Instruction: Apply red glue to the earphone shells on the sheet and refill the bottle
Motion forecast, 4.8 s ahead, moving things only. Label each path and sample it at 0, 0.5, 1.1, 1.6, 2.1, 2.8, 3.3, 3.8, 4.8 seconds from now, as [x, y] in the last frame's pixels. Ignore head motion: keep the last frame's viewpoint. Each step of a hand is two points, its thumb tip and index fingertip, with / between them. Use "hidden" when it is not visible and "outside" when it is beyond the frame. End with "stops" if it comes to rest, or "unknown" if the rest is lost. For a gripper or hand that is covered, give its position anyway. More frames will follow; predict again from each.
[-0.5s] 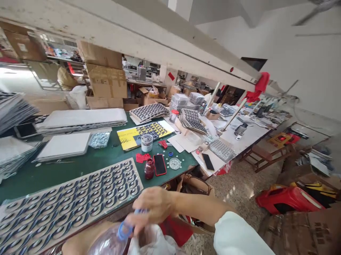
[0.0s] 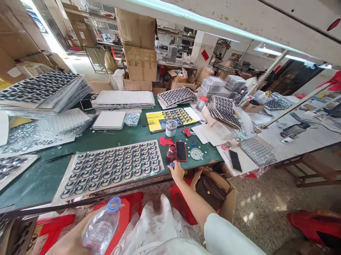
small dark red bottle: [172, 154] [169, 151] [169, 189] [170, 201] [172, 204] [193, 183] [190, 162] [172, 151] [171, 146]
clear plastic water bottle: hidden [111, 207] [136, 197] [140, 205] [145, 206] [150, 186] [140, 174] [120, 179] [155, 178]
right hand: [169, 166]/[173, 164] [165, 156]/[171, 147] [163, 197]/[168, 176] [163, 212]/[168, 188] [166, 215]/[170, 190] [187, 194]/[190, 176] [183, 168]/[190, 158] [169, 159]/[176, 152] [171, 173]/[172, 167]

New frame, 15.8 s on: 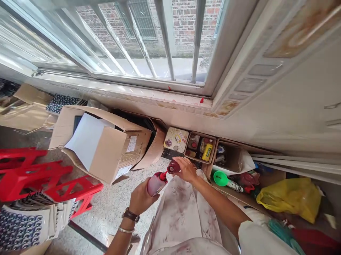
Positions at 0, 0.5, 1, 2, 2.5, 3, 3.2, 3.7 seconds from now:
small dark red bottle: [174, 167] [173, 171] [168, 173] [167, 172] [176, 151] [181, 145] stops
pink glue bottle with red top: [157, 183] [154, 190] [152, 191] [152, 188] [160, 169] [164, 166] [164, 165] [172, 163]
red nozzle cap: [202, 101] [202, 101] [202, 101] [202, 101] [202, 101] [202, 101] [202, 101] [176, 144]
left hand: [157, 193]/[153, 180] [147, 204]/[145, 193] [146, 207]/[142, 198] [151, 200]/[147, 188] [166, 173]/[162, 165] [169, 169]/[164, 163] [170, 168]/[165, 162] [176, 169]/[170, 158]
right hand: [175, 171]/[173, 159] [179, 170]/[172, 163] [176, 171]/[168, 165] [172, 173]/[165, 164] [174, 156]/[175, 146] [185, 145]/[183, 139] [199, 122]/[201, 117] [178, 141]/[178, 141]

